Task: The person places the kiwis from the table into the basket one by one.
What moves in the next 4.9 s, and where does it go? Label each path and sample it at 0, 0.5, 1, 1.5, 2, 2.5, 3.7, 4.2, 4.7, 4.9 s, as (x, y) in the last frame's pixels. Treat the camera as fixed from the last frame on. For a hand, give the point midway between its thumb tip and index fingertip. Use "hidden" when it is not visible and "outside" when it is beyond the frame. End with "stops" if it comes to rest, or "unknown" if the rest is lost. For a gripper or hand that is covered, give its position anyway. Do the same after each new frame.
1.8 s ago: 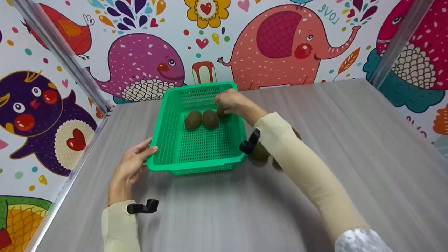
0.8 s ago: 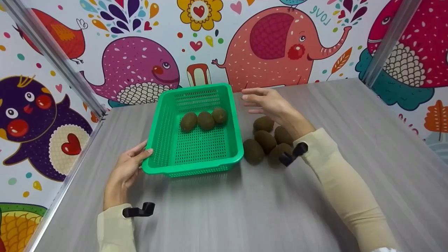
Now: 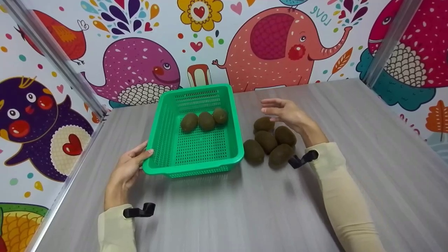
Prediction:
brown kiwi: (285, 136) (285, 136) (285, 136) (285, 136) (285, 135) (284, 131) (275, 120) (268, 119) (260, 117) (254, 117)
right hand: (261, 109) (272, 116) (281, 121) (282, 131) (281, 135) (282, 131) (275, 117) (269, 115) (262, 113) (257, 113)

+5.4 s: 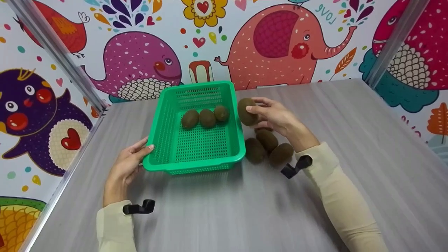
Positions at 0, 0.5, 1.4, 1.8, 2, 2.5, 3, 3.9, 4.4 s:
brown kiwi: (247, 111) (234, 109) (205, 104) (195, 105) (192, 108) (191, 115) (188, 120) (189, 136) (189, 136)
right hand: (247, 107) (233, 104) (203, 100) (193, 100) (190, 104) (196, 109) (190, 115) stops

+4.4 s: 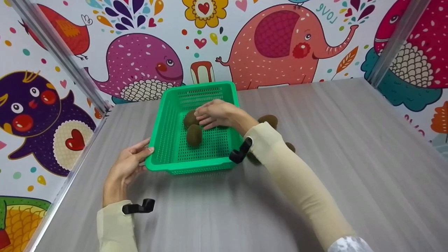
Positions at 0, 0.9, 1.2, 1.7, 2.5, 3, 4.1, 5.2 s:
right hand: (195, 116) (220, 115) (230, 114) (249, 116) (269, 127) (279, 132) (284, 146) (286, 153)

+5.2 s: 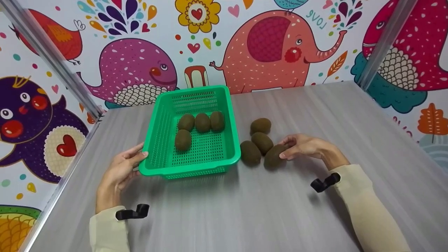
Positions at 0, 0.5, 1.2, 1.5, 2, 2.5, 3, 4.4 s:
brown kiwi: (276, 156) (279, 148) (275, 140) (274, 138) (270, 133) (263, 130) (254, 124) (218, 120)
right hand: (280, 156) (279, 146) (276, 138) (275, 135) (271, 131) (265, 126) (256, 120) (216, 117)

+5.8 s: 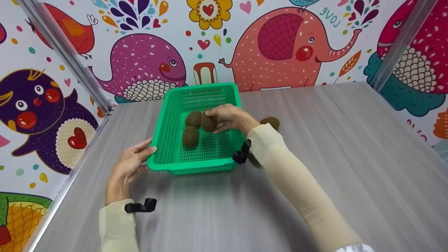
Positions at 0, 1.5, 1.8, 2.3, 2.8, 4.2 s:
brown kiwi: (209, 121) (203, 131) stops
right hand: (206, 116) (213, 111) (221, 110) (231, 109) (250, 108) (276, 112)

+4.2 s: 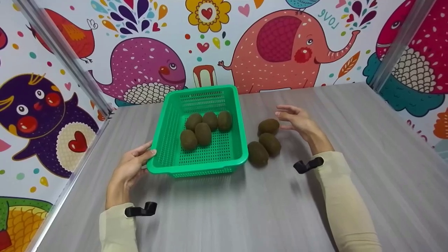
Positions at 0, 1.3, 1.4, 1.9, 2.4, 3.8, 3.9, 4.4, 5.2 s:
brown kiwi: (268, 127) (268, 128) (268, 128) (265, 129) (267, 124) (259, 113) (259, 112) (253, 110) (243, 111)
right hand: (275, 113) (270, 125) (270, 126) (269, 127) (269, 124) (262, 112) (262, 110) (256, 110) (246, 107)

